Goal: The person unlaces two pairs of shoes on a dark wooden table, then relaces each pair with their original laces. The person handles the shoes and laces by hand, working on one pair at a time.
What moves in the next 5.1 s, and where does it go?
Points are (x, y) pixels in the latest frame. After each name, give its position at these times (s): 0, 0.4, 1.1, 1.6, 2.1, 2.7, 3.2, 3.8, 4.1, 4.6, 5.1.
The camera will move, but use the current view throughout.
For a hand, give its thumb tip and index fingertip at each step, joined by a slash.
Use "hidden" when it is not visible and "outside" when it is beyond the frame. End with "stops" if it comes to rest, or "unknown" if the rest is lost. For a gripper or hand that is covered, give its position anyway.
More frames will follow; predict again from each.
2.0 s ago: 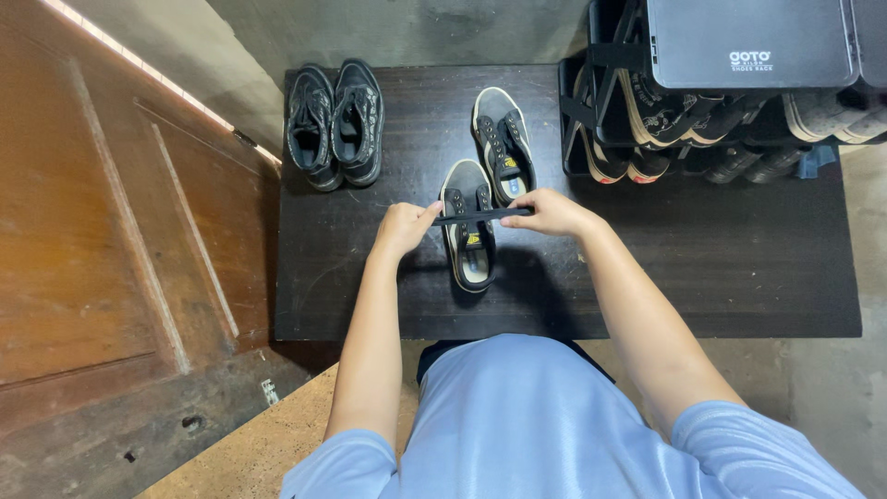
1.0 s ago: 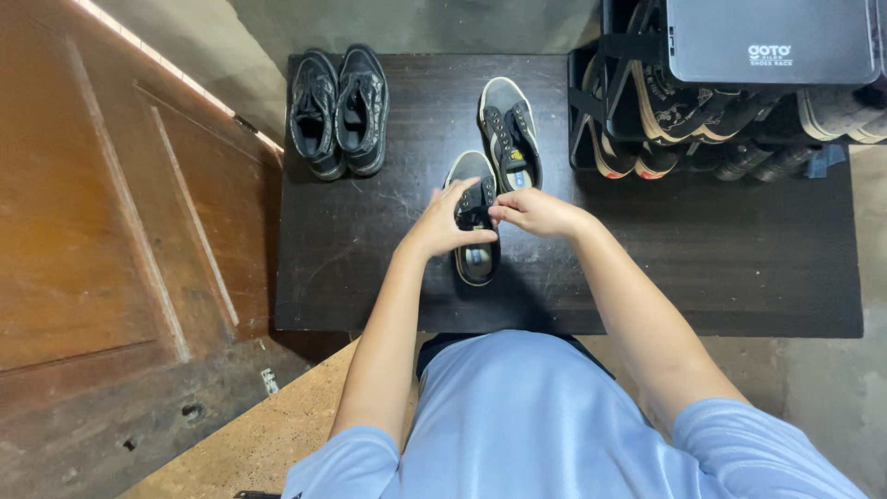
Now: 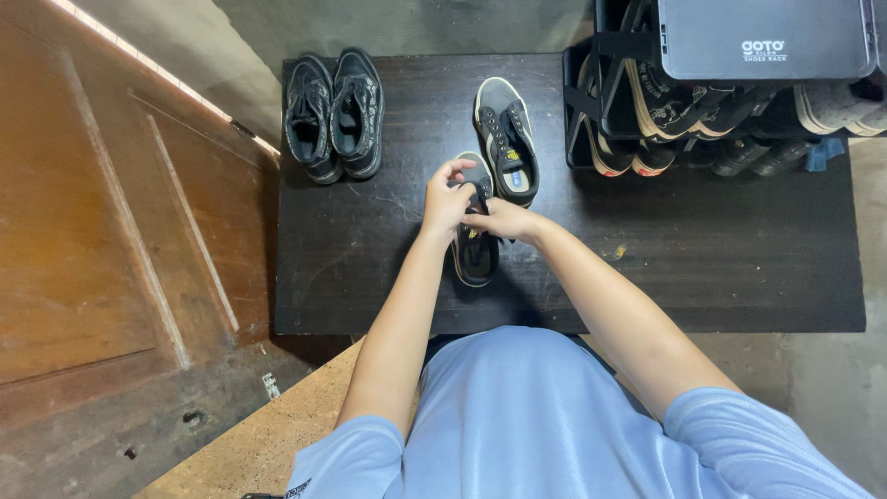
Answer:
black shoelace: (474, 198) (470, 199) (473, 185) (478, 202) (462, 191) (464, 191) (480, 192) (484, 205) (486, 202) (490, 203) (490, 212)
left hand: (472, 190)/(475, 166) (468, 186)/(465, 164) (459, 188)/(455, 158) (480, 205)/(483, 210) (471, 197)/(469, 197) (474, 213)/(481, 198) (482, 201)/(489, 192) (481, 216)/(482, 215) (479, 207)/(482, 206) (487, 202)/(485, 202) (479, 207)/(472, 202)
right hand: (462, 220)/(462, 224) (461, 211)/(465, 233) (487, 190)/(493, 212) (484, 197)/(488, 222) (483, 210)/(493, 228) (478, 208)/(487, 214) (470, 227)/(478, 187) (474, 228)/(475, 226) (483, 208)/(482, 211) (493, 197)/(491, 215) (484, 228)/(489, 225)

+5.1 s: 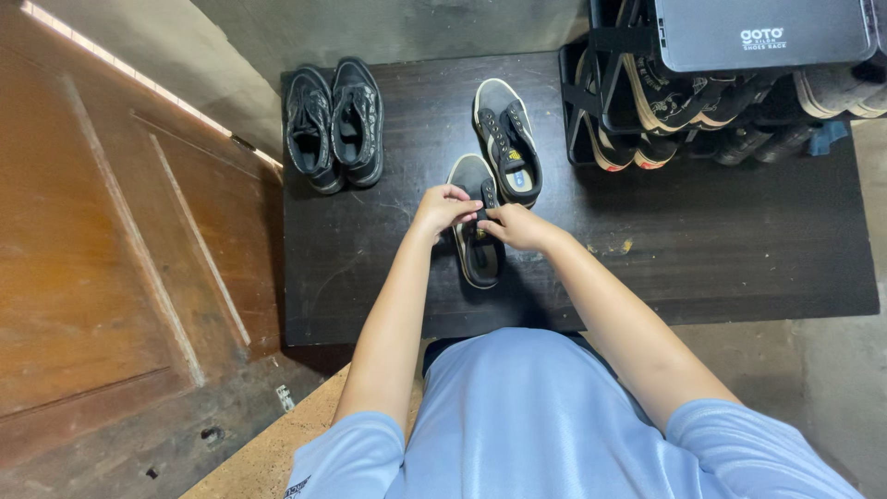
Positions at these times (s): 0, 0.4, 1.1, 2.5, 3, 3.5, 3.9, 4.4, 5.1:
grey and black sneaker with white stripe: (477, 225) (477, 224) (479, 219) (471, 213) (448, 185) (440, 179) (431, 166) (320, 83) (248, 37)
grey and black sneaker with white stripe: (507, 141) (507, 141) (507, 141) (507, 141) (507, 141) (497, 140) (483, 153) (390, 92) (326, 64)
black shoelace: (482, 213) (480, 201) (464, 199) (430, 164) stops
left hand: (477, 205)/(470, 201) (479, 221)/(459, 206) (460, 215)/(455, 220) (487, 258)/(484, 221) (454, 225)/(457, 189) (467, 258)/(454, 246) (468, 246)/(458, 235) (408, 189)/(396, 175) (384, 169)/(378, 143)
right hand: (483, 227)/(488, 223) (486, 192)/(484, 203) (479, 204)/(484, 201) (496, 222)/(502, 199) (475, 210)/(480, 182) (514, 214)/(525, 195) (495, 226)/(504, 217) (432, 179)/(444, 169) (398, 177)/(407, 162)

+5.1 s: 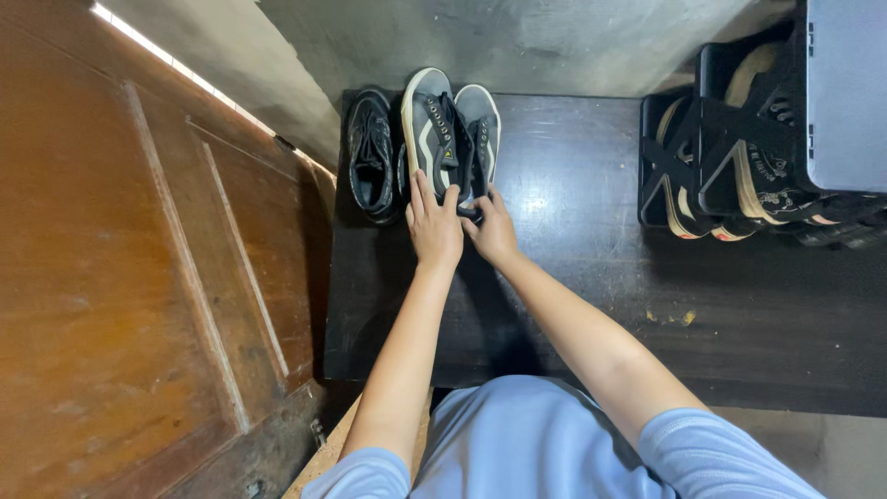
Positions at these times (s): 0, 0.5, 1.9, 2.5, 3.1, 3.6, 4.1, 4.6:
grey and black sneaker with white stripe: (432, 139) (647, 203) stops
grey and black sneaker with white stripe: (477, 147) (665, 211) stops
black canvas sneaker with cream toe cap: (769, 198) (769, 198) (549, 150) (610, 208) (644, 239) (614, 192) (606, 222) (589, 216)
black canvas sneaker with cream toe cap: (836, 208) (836, 208) (606, 148) (672, 204) (700, 234) (669, 197) (657, 226) (644, 253)
white shoelace: hidden hidden hidden (785, 251) (785, 251) (785, 251) (785, 251) (774, 304)
left hand: (453, 214)/(452, 187) (482, 264)/(464, 240) (581, 172)/(568, 134) (650, 285)/(665, 263) (686, 344)/(694, 340) (638, 261)/(638, 248) (659, 231)/(658, 209) (642, 267)/(671, 245)
right hand: (461, 220)/(474, 205) (476, 238)/(485, 217) (612, 160)/(649, 122) (676, 274)/(711, 259) (705, 339)/(750, 336) (654, 261)/(676, 255) (657, 250)/(678, 220) (659, 291)/(668, 255)

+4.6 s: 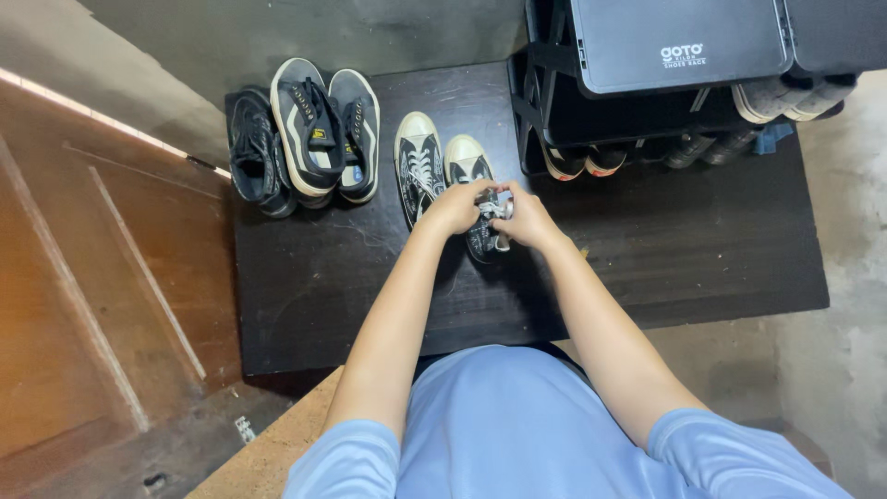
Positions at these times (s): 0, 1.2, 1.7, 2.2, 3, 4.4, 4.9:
white shoelace: (488, 202) (487, 210) (484, 204) (484, 191) (481, 192) (483, 185) (484, 180)
left hand: (474, 209)/(495, 185) (431, 188)/(423, 173) (480, 225)/(473, 200) (458, 204)/(454, 189) (465, 205)/(453, 194) (475, 210)/(471, 181) (458, 169)/(450, 160)
right hand: (489, 227)/(496, 194) (518, 187)/(534, 170) (489, 218)/(499, 212) (495, 199)/(502, 184) (490, 200)/(511, 204) (488, 195)/(495, 180) (492, 195)/(504, 200)

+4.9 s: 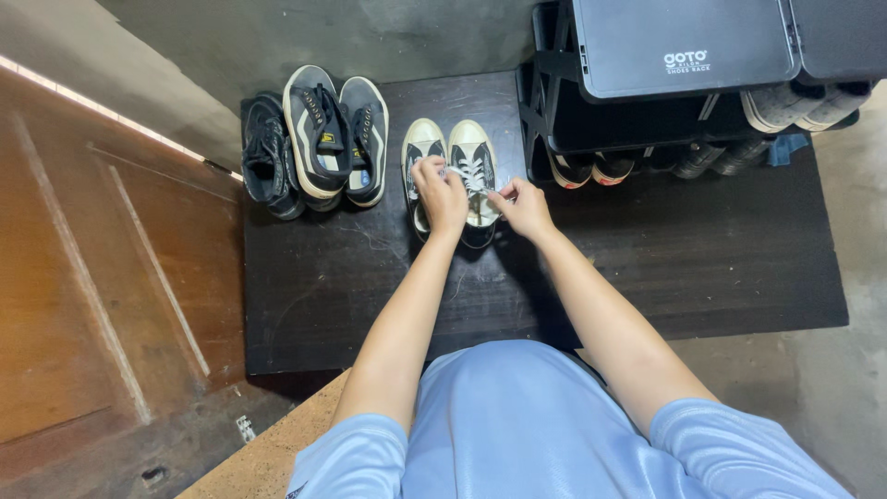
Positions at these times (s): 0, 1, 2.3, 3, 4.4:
left hand: (455, 169)/(447, 160) (456, 194)/(463, 175) (460, 203)/(455, 193) (448, 174)/(442, 169) (489, 201)/(482, 194)
right hand: (490, 195)/(502, 200) (474, 193)/(473, 178) (469, 182)/(474, 180) (484, 196)/(491, 183) (492, 207)/(498, 198)

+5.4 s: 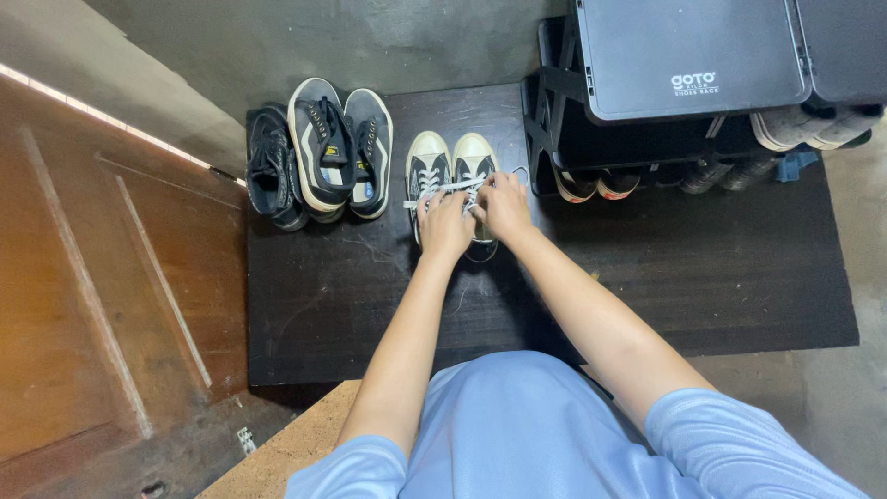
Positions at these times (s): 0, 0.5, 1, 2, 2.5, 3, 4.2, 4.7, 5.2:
black canvas sneaker with cream toe cap: (475, 194) (474, 193) (479, 192) (476, 195) (478, 194) (481, 205) stops
left hand: (472, 211)/(465, 195) (466, 213)/(457, 206) (465, 212)/(455, 211) (477, 202)/(474, 181) (471, 184)/(472, 165) (434, 168)/(419, 157) (465, 226)/(467, 212) stops
right hand: (478, 208)/(483, 203) (476, 212)/(477, 199) (523, 162)/(519, 171) (492, 214)/(501, 209) (492, 216)/(502, 210) (501, 227)/(509, 224) (483, 224)/(481, 214) (484, 221)/(477, 204) (511, 160)/(519, 161)

